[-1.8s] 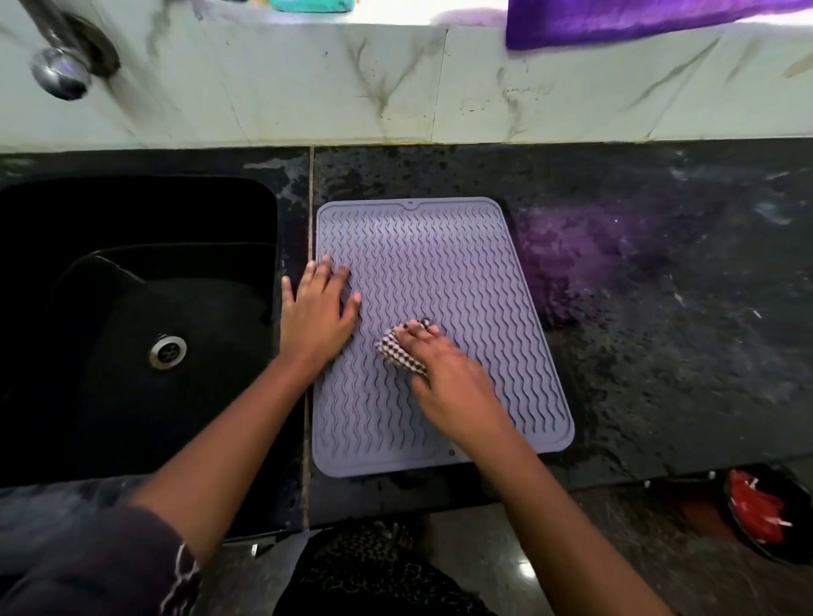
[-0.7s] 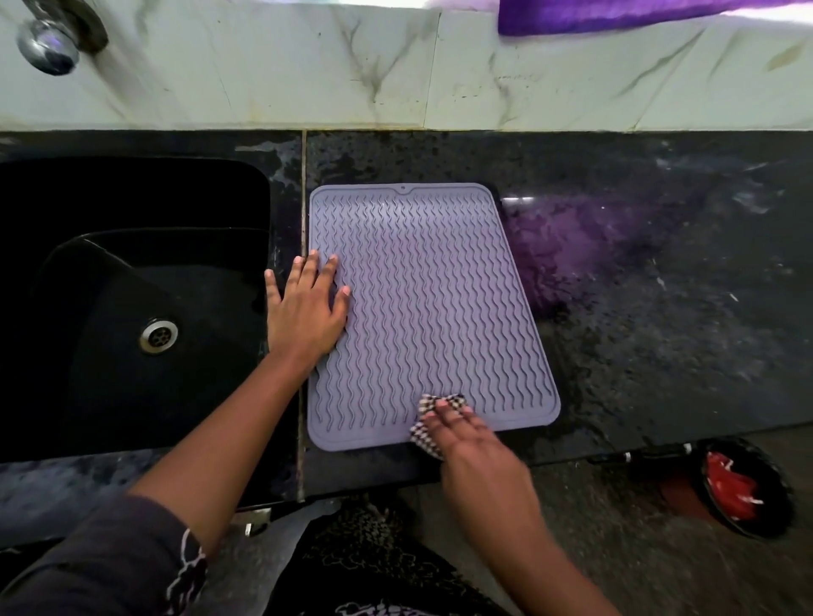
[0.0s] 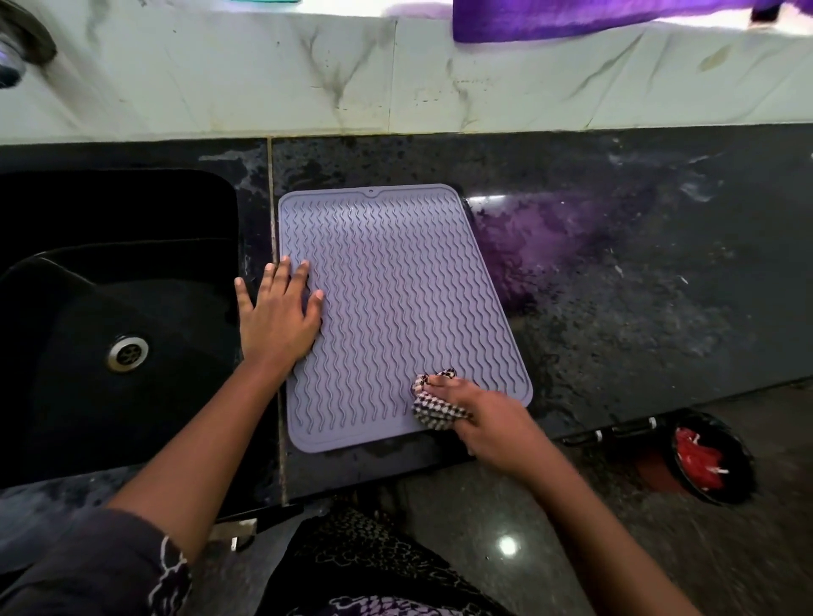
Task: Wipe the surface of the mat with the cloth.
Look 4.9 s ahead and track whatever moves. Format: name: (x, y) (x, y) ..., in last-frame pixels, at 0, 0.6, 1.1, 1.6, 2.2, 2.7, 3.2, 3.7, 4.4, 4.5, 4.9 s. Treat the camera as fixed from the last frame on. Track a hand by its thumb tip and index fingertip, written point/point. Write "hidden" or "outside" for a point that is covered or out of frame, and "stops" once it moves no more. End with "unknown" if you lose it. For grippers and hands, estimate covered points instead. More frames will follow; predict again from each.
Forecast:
black-and-white checkered cloth: (436, 400) (438, 358) (440, 337) (481, 368) (329, 195) (314, 217) (305, 201) (309, 216) (305, 242) (307, 265) (308, 257)
left hand: (317, 289)/(300, 258) (317, 289)/(300, 258) (316, 289)/(299, 257) (316, 290)/(299, 257) (275, 234)/(279, 216) (282, 225)/(277, 195) stops
right hand: (455, 417)/(420, 380) (450, 373)/(430, 340) (451, 351)/(430, 312) (442, 388)/(440, 351) (325, 175)/(322, 171) (313, 232)/(322, 200) (300, 221)/(310, 189) (320, 228)/(316, 197) (314, 257)/(304, 225) (321, 277)/(308, 243) (318, 271)/(312, 237)

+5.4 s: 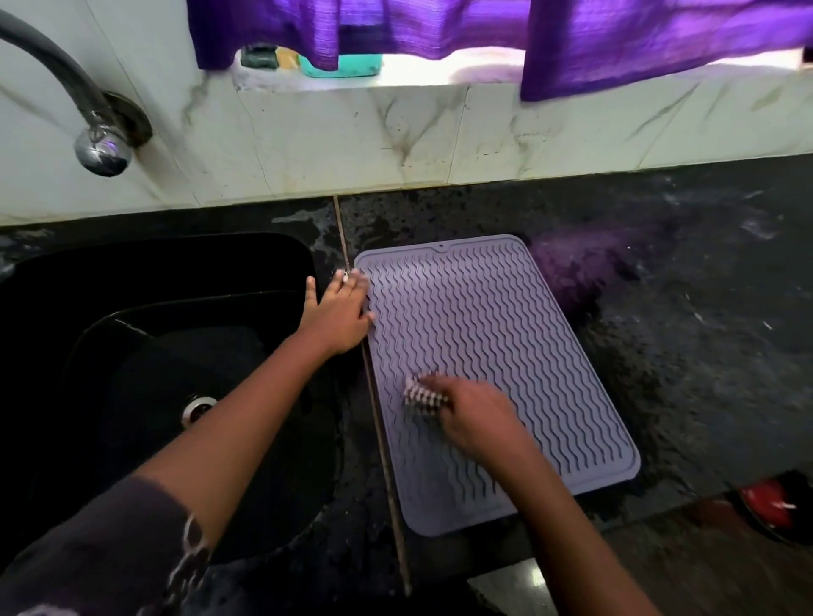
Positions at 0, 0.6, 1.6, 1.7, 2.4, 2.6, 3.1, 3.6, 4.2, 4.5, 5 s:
black-and-white checkered cloth: (426, 394) (444, 435) (460, 486) (468, 518) (359, 260) (356, 264) (361, 275) (369, 313) (384, 355) (395, 402) (390, 400)
left hand: (371, 306)/(364, 270) (384, 380)/(377, 336) (387, 378)/(375, 333) (387, 379)/(376, 333) (329, 273)/(343, 268) (334, 234)/(338, 217) (370, 255)/(352, 198) (391, 266)/(391, 226) (407, 309)/(409, 263) (406, 305)/(409, 261) (392, 299)/(398, 264)
right hand: (440, 392)/(423, 360) (455, 434)/(430, 406) (477, 512)/(452, 455) (485, 543)/(456, 484) (372, 275)/(355, 249) (371, 275)/(354, 250) (377, 289)/(355, 260) (387, 320)/(361, 293) (402, 370)/(373, 333) (413, 395)/(383, 363) (409, 396)/(376, 369)

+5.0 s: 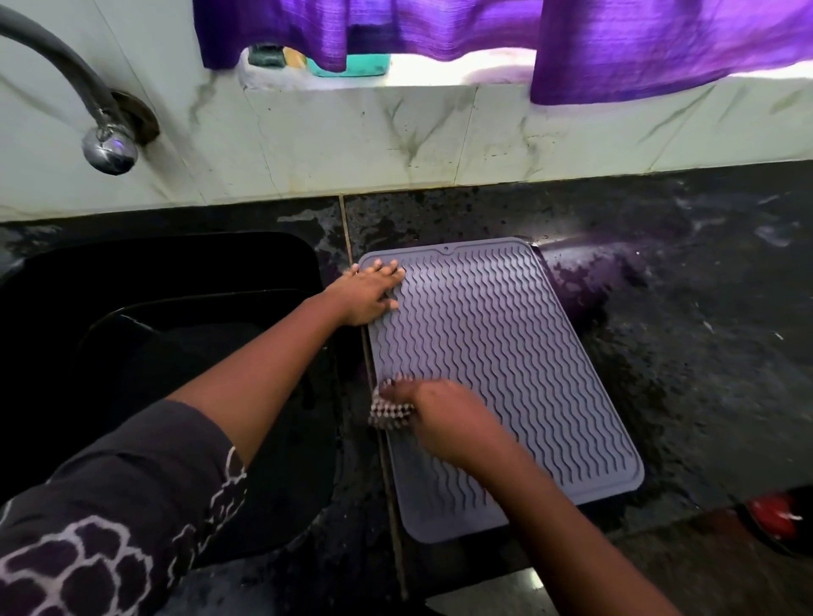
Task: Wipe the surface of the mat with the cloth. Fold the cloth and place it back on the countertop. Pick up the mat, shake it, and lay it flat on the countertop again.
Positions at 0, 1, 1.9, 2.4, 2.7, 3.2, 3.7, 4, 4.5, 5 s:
black-and-white checkered cloth: (391, 405) (452, 562) (452, 461) (515, 508) (577, 426) (634, 326) (645, 303) (626, 281) (602, 283) (611, 286)
left hand: (395, 302)/(403, 267) (427, 361)/(426, 322) (428, 361)/(427, 322) (426, 363)/(427, 322) (430, 361)/(427, 317) (607, 279)/(641, 298) (627, 290)/(607, 288) (602, 260)/(579, 232) (615, 314)/(594, 263) (417, 269)/(391, 244)
right hand: (411, 402)/(378, 373) (476, 551)/(426, 523) (463, 484)/(432, 433) (560, 538)/(502, 512) (610, 433)/(563, 403) (664, 286)/(644, 291) (699, 258)/(691, 265) (657, 256)/(655, 265) (610, 289)/(616, 264) (512, 264)/(509, 227)

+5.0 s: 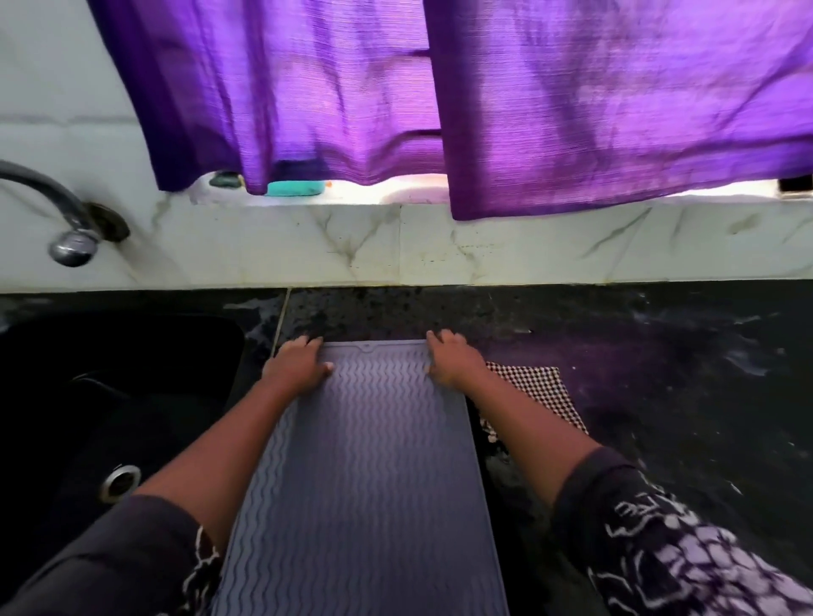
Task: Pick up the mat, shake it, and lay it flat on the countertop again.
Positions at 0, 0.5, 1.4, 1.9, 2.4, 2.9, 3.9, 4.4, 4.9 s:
purple-grey silicone drying mat: (366, 480) (323, 456) outside (30, 255) (341, 564) (383, 442) (379, 457) (377, 494) (378, 496)
left hand: (331, 364)/(316, 337) (214, 293)/(218, 289) outside outside (36, 218)/(76, 222) (296, 310)/(299, 294) (241, 606)/outside outside (363, 400)/(336, 358)
right hand: (428, 367)/(432, 330) (398, 273)/(403, 268) (44, 68)/(66, 66) (251, 13)/outside (571, 191)/(554, 179) (446, 307)/(450, 292) (509, 593)/outside outside (396, 396)/(418, 358)

